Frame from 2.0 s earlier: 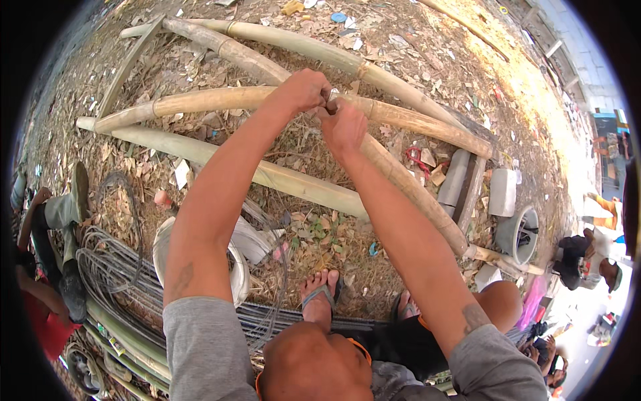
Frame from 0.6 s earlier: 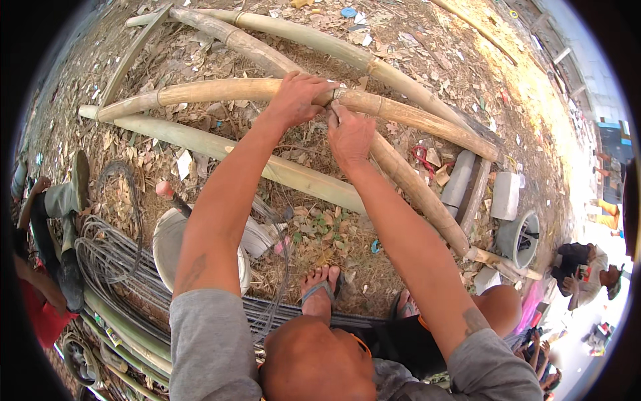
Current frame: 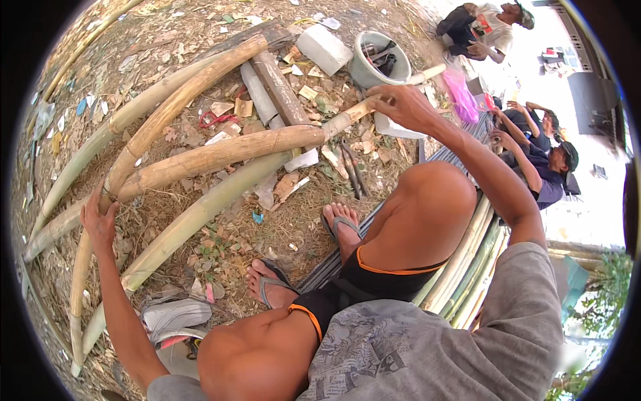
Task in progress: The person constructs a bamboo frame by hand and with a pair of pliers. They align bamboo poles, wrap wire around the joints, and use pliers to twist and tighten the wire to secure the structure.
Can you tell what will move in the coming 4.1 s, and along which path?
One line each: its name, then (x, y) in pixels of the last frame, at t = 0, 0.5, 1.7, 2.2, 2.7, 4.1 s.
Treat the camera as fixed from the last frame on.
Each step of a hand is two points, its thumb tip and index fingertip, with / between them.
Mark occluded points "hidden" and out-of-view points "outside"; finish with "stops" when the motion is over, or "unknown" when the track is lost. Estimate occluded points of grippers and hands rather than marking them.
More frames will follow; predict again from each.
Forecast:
dark metal pliers: (353, 170) (352, 174) (147, 149) (117, 175) (122, 185) (116, 200)
left hand: (116, 205)/(103, 180) (113, 208)/(101, 185) (125, 184)/(116, 163) (124, 183)/(118, 164) (124, 186)/(117, 166) (125, 184)/(113, 167)
right hand: (372, 109)/(370, 98) (349, 188)/(363, 175) (191, 131)/(156, 115) (147, 167)/(128, 140) (149, 169)/(154, 153) (130, 192)/(144, 176)

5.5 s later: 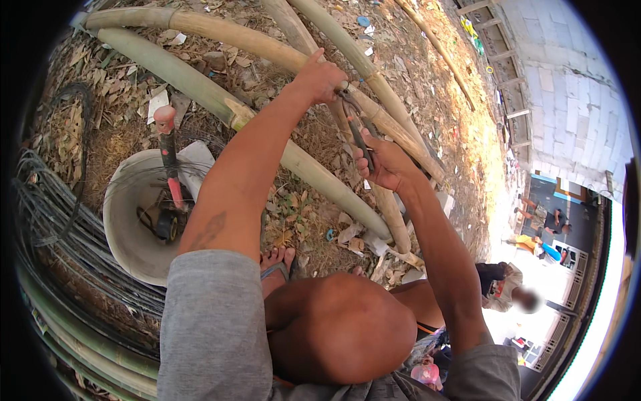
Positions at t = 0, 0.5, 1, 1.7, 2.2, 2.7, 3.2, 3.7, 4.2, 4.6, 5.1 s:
dark metal pliers: (359, 132) (358, 119) (350, 128) (344, 124) (333, 136) (364, 218) (511, 327) (418, 298) (367, 295) stops
coil of thin tie wire: (170, 172) (170, 172) (170, 172) (170, 172) (170, 172) (170, 172) (170, 172) (170, 172) (170, 172) (213, 218) (203, 214)
left hand: (331, 97)/(343, 80) (327, 95)/(339, 78) (324, 96)/(339, 77) (318, 98)/(335, 74) (319, 93)/(334, 76) (319, 100)/(331, 78) (324, 97)/(314, 96) (277, 93)/(277, 64) (170, 215)/(161, 208) (235, 228)/(233, 238) (233, 226)/(230, 220)
right hand: (362, 126)/(358, 141) (368, 141)/(380, 125) (342, 140)/(349, 151) (340, 140)/(352, 141) (336, 142)/(330, 130) (375, 237)/(365, 219) (503, 344)/(505, 325) (422, 308)/(426, 298) (372, 290)/(383, 282) (428, 272)/(430, 262) (430, 257)/(432, 242)

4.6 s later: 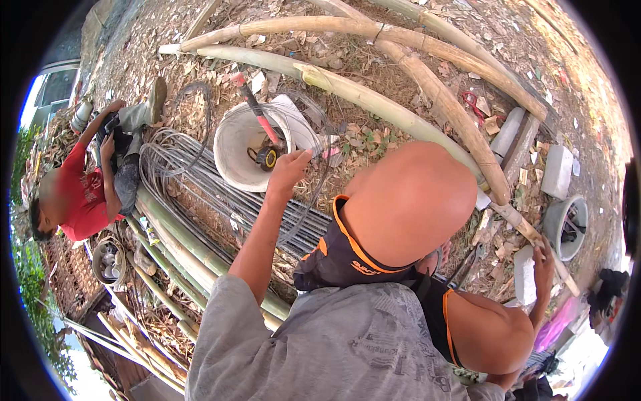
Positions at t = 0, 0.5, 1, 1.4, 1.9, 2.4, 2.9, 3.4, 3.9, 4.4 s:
coil of thin tie wire: (292, 145) (291, 147) (290, 147) (294, 139) (294, 138) (282, 133) (283, 131) (284, 131) (284, 136) (274, 134)
left hand: (307, 151)/(308, 162) (312, 154)/(315, 153) (310, 155)/(311, 155) (316, 159)/(314, 156) (321, 158)/(323, 158) (317, 161)/(322, 163) (323, 161)/(330, 163) (316, 172)/(325, 174) (315, 185)/(328, 185) (323, 191)/(337, 192)
right hand: (536, 247)/(542, 237) (529, 214)/(534, 196) (499, 210)/(500, 191) (334, 148)/(340, 152) (326, 146)/(325, 151) (332, 139)/(323, 141) (337, 122)/(330, 125) (342, 131)/(339, 137) (346, 131)/(341, 136) (382, 66)/(372, 71)

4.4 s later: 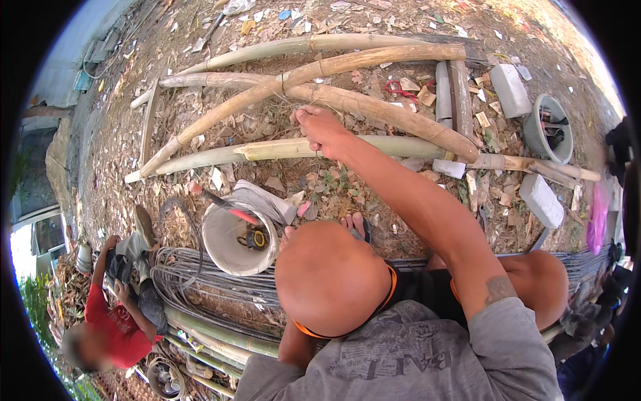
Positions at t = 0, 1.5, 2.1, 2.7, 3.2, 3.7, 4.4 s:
coil of thin tie wire: (250, 216) (248, 220) (260, 222) (264, 230) (264, 230) (252, 229) (271, 219)
left hand: (311, 245)/(326, 238) (295, 238)/(309, 235) (261, 241)/(272, 241) (329, 270)/(309, 260) (318, 282)/(303, 277) (284, 268)/(266, 261) (281, 266)/(280, 273)
right hand: (300, 112)/(296, 120) (326, 104)/(327, 110) (349, 81)/(338, 82) (328, 83)/(320, 87) (342, 52)/(334, 55) (341, 51)/(340, 60) (378, 111)/(373, 115)

